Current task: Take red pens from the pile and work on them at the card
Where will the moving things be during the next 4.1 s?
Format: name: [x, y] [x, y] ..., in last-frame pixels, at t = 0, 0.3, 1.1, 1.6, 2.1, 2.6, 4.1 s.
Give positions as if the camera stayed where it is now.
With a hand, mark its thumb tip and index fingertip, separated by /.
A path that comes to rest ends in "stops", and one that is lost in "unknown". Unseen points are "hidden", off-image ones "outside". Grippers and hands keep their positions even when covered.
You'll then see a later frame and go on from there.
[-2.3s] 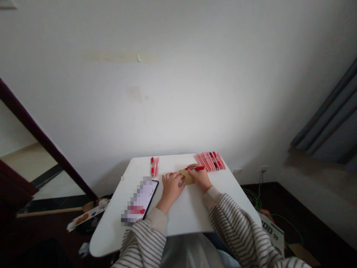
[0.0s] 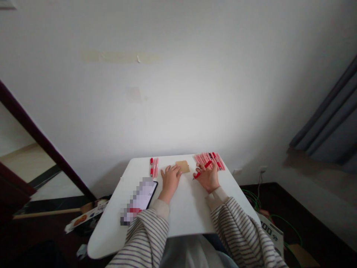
red capped pen: [202, 170] [202, 168] [202, 161] [200, 163] hidden hidden hidden
pink pen barrel: [156, 167] [156, 167] [156, 167] [156, 167] [156, 167] [159, 163] [180, 172]
left hand: [181, 172]/[181, 167] [181, 172]/[181, 167] [181, 174]/[182, 169] [179, 173]/[180, 169] [158, 171]/[156, 169] [156, 170]/[155, 169] [179, 173]/[179, 172]
right hand: [213, 160]/[204, 172] [210, 158]/[201, 168] [204, 160]/[204, 162] [203, 161]/[203, 161] [193, 169]/[193, 168] [197, 169]/[195, 169] [196, 168]/[194, 167]

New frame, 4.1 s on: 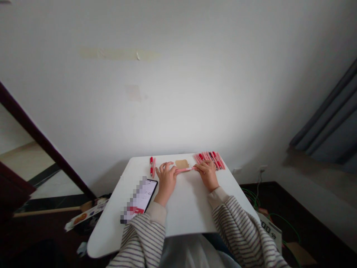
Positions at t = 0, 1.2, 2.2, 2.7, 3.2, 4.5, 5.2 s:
pink pen barrel: [180, 171] [180, 172] [176, 171] [169, 170] [171, 171] hidden hidden
thin white pen refill: hidden hidden [185, 168] [169, 165] [171, 165] hidden hidden
left hand: [178, 172]/[179, 171] [179, 174]/[178, 169] [174, 172]/[175, 173] [169, 171]/[167, 172] [170, 173]/[167, 173] [183, 177]/[183, 175] [179, 171]/[179, 173]

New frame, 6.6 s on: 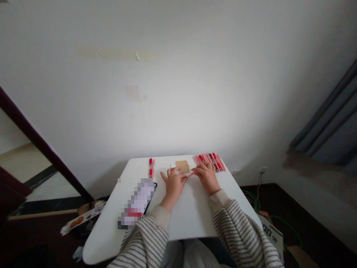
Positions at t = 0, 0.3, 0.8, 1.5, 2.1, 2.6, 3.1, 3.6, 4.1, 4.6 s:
thin white pen refill: hidden hidden hidden [171, 167] [181, 166] [186, 171] stops
left hand: [186, 178]/[187, 178] [184, 178]/[185, 178] [184, 178]/[184, 179] [172, 174]/[169, 174] [174, 173]/[173, 173] [179, 174]/[179, 173] [173, 171]/[172, 172] [168, 173]/[165, 174] [177, 175]/[177, 172] [172, 176]/[172, 176]

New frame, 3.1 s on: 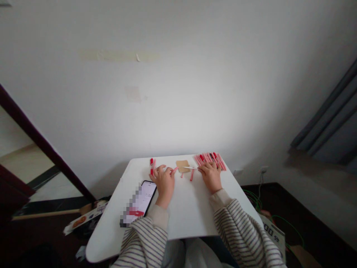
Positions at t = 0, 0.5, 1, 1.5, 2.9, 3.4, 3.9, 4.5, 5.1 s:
thin white pen refill: [190, 168] [190, 168] [187, 172] [188, 170] [175, 171] [175, 171] [175, 171] [175, 171] hidden
left hand: [174, 171]/[172, 172] [168, 173]/[166, 173] [178, 174]/[178, 172] [173, 176]/[173, 175] [174, 179]/[173, 175] [176, 180]/[172, 174] [175, 182]/[170, 172] [176, 181]/[171, 171] [183, 177]/[181, 176]
right hand: [199, 169]/[198, 169] [198, 169]/[197, 170] [197, 170]/[195, 171] [199, 169]/[198, 169] [199, 169]/[196, 167] [201, 172]/[196, 165] [198, 174]/[194, 169] [187, 177]/[183, 177] [193, 171]/[191, 170]

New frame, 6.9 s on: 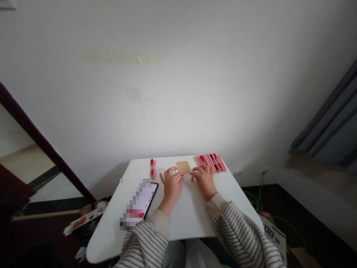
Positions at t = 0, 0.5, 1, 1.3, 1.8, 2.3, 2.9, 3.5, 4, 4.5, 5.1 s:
pink pen grip section: [192, 179] [191, 174] [189, 175] [188, 176] [191, 172] [196, 171] [190, 179] stops
left hand: [184, 177]/[184, 175] [182, 176]/[182, 175] [184, 177]/[183, 176] [184, 178]/[185, 178] [180, 177]/[180, 175] [173, 178]/[173, 174] [172, 177]/[173, 174] [173, 176]/[174, 175] [170, 173]/[170, 174] [168, 174]/[168, 174] [174, 174]/[175, 174]
right hand: [195, 175]/[189, 174] [192, 173]/[190, 173] [192, 174]/[190, 173] [190, 177]/[187, 175] [192, 173]/[190, 171] [196, 170]/[195, 168] [192, 177]/[188, 177] [193, 176]/[188, 174] [183, 176]/[176, 176] [179, 177]/[175, 177] [185, 172]/[184, 172]

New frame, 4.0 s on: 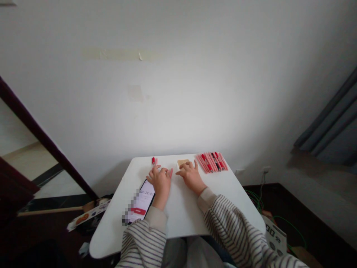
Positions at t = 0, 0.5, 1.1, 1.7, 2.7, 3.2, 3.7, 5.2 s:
pink pen barrel: [171, 171] [171, 172] [172, 172] [173, 172] [174, 173] [170, 172] [177, 171] [178, 174]
thin white pen refill: [177, 170] [176, 173] [179, 170] [179, 170] [181, 172] [186, 169] stops
left hand: [168, 171]/[168, 172] [166, 171]/[167, 172] [172, 172]/[173, 172] [173, 172]/[174, 172] [175, 174]/[174, 169] [169, 173]/[167, 174] [175, 173]/[175, 171] [177, 174]/[177, 173]
right hand: [181, 174]/[175, 174] [178, 175]/[174, 175] [184, 170]/[182, 170] [184, 170]/[182, 169] [186, 171]/[184, 171] [190, 169]/[188, 168] [189, 169]/[188, 169] [191, 169]/[189, 166]

